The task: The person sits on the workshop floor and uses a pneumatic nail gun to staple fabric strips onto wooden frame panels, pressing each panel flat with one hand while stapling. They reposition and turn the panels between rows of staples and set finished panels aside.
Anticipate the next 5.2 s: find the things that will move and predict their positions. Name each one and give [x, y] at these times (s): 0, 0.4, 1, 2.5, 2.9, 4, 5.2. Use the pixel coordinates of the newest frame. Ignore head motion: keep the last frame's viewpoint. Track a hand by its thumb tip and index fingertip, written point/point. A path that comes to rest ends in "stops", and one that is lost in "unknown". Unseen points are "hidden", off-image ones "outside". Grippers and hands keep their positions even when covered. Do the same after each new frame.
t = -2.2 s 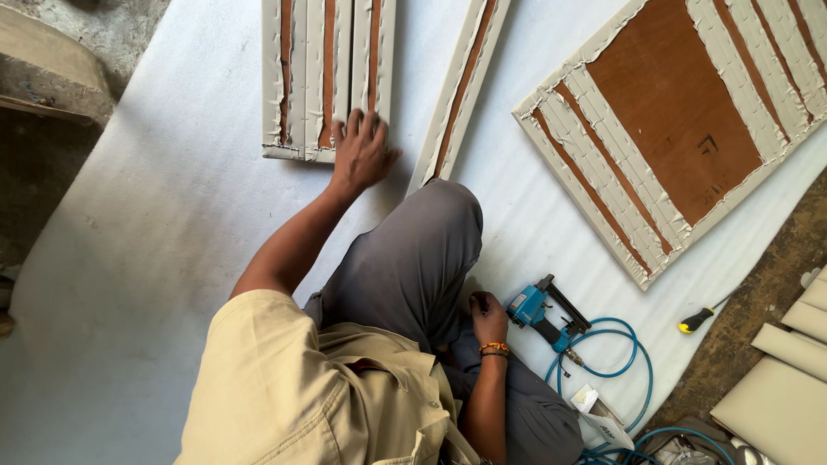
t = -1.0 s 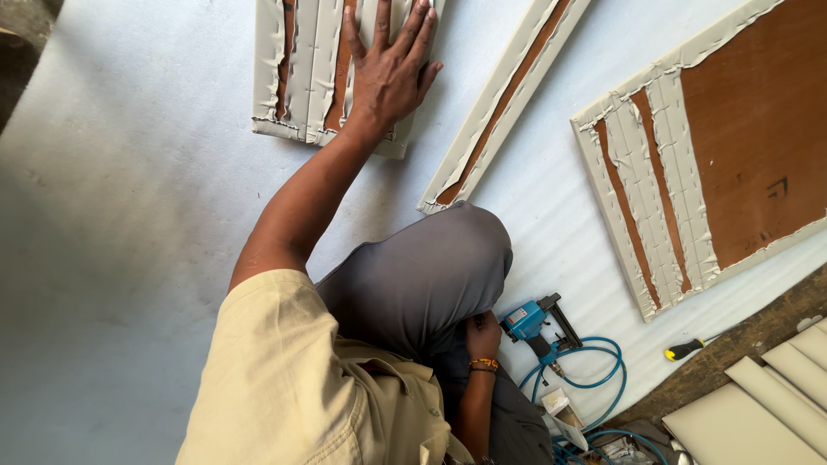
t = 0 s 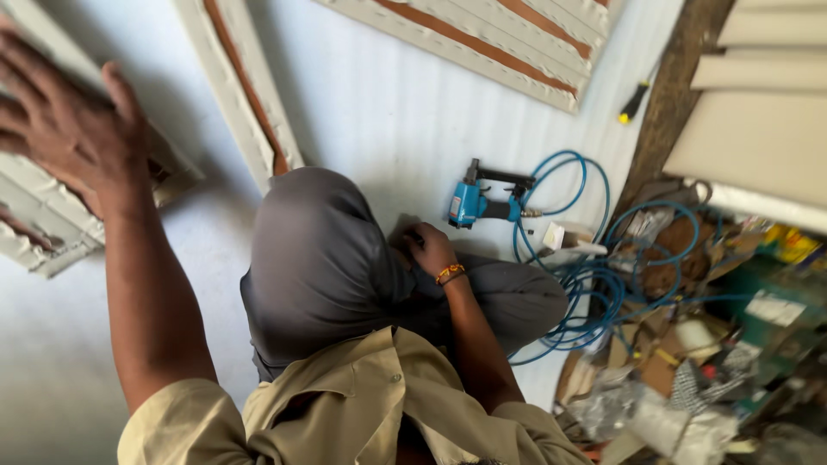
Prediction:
narrow fabric-wrapped wooden strip: [235, 65] [235, 65] [235, 65] outside outside outside [43, 55]
left hand: [111, 85]/outside [101, 87]/outside [258, 73]/[173, 19] outside outside outside outside
right hand: [406, 236]/[407, 228] [399, 246]/[401, 240] [399, 238]/[400, 231] [399, 231]/[398, 226] [400, 230]/[399, 224] [399, 226]/[399, 221] [386, 218]/[390, 210]

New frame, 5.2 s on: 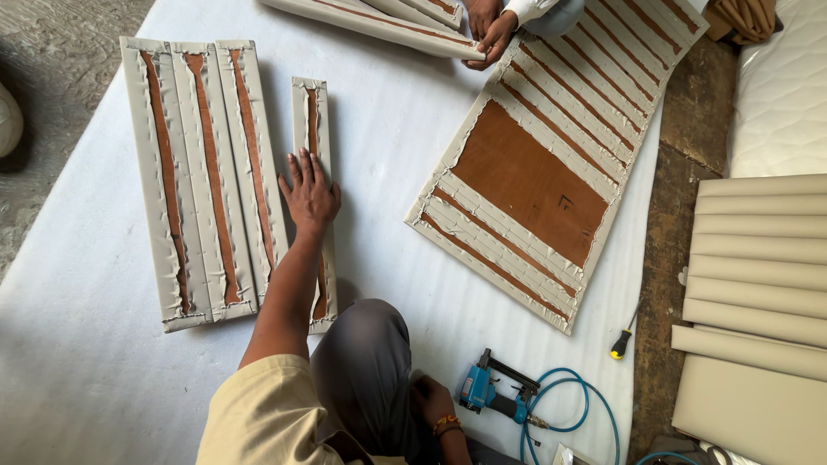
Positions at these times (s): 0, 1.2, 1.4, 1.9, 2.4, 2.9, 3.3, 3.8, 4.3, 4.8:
right hand: [411, 385]/[415, 380] [431, 335]/[428, 328] [402, 345]/[404, 331] [377, 345]/[384, 331] stops

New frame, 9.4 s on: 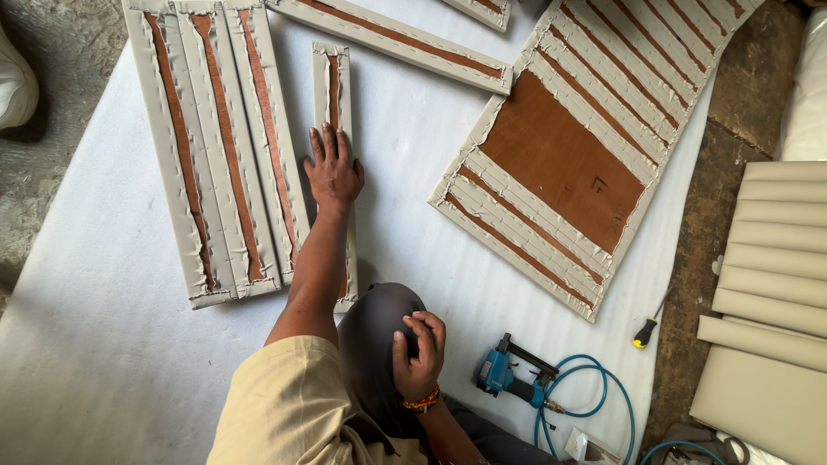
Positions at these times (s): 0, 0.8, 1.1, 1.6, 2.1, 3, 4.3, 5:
narrow fabric-wrapped wooden strip: [336, 178] [336, 178] [335, 179] [336, 177] [475, 254] [497, 283] [491, 287] [498, 285]
left hand: [353, 160]/[337, 124] [354, 157]/[339, 120] [357, 159]/[339, 120] [357, 189]/[312, 148] [453, 266]/[492, 236] [491, 289]/[515, 281] [555, 326]/[569, 296] [540, 339]/[579, 310]
right hand: [400, 332]/[407, 318] [402, 329]/[409, 316] [402, 329]/[408, 317] [402, 329]/[408, 319] [536, 353]/[546, 348] [565, 343]/[570, 338] [566, 348]/[596, 330] [560, 347]/[587, 330]

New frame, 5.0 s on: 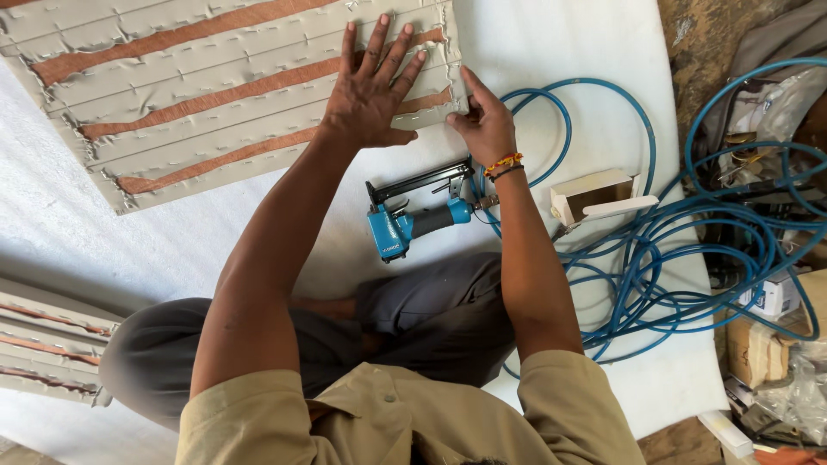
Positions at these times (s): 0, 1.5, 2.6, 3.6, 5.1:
narrow fabric-wrapped wooden strip: [287, 142] [286, 143] [285, 144] [280, 153] [273, 156]
blue pneumatic staple gun: [413, 216] [413, 216] [413, 216] [516, 72] [486, 70]
left hand: [414, 136]/[425, 48] [414, 137]/[421, 59] [411, 133]/[415, 61] [419, 134]/[424, 61] [414, 128]/[414, 80]
right hand: [448, 118]/[463, 62] [453, 112]/[462, 53] [444, 140]/[458, 111] [532, 84]/[529, 53] [510, 77]/[500, 55]

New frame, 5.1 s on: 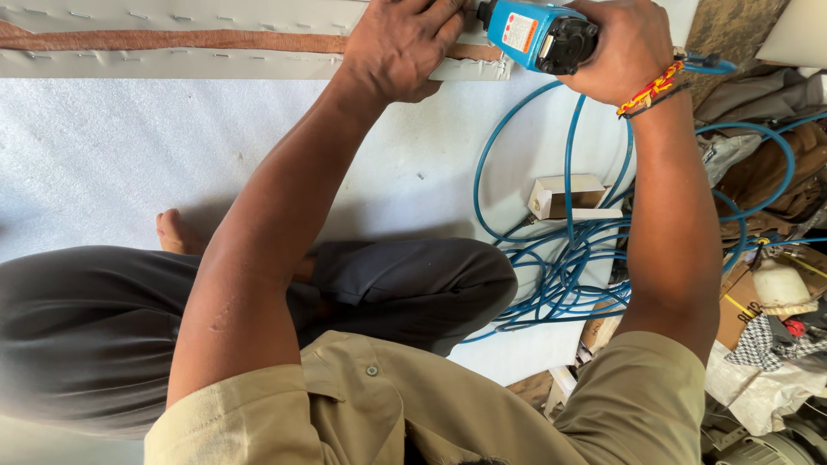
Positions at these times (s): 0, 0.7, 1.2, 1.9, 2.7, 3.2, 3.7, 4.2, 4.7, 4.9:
narrow fabric-wrapped wooden strip: [233, 45] [236, 28] [269, 29] [257, 27] [247, 20] [250, 18] [258, 15] [257, 15] [241, 21] [241, 26]
blue pneumatic staple gun: [543, 36] [525, 144] [447, 131] [319, 85] [232, 34] outside outside outside outside outside
left hand: [429, 72]/[455, 13] [432, 81]/outside outside outside outside outside outside outside outside outside
right hand: [565, 56]/[566, 26] [536, 166]/[539, 122] [461, 152]/[461, 114] [339, 103]/[329, 58] [252, 77]/[250, 28] outside outside outside outside [250, 11]/outside

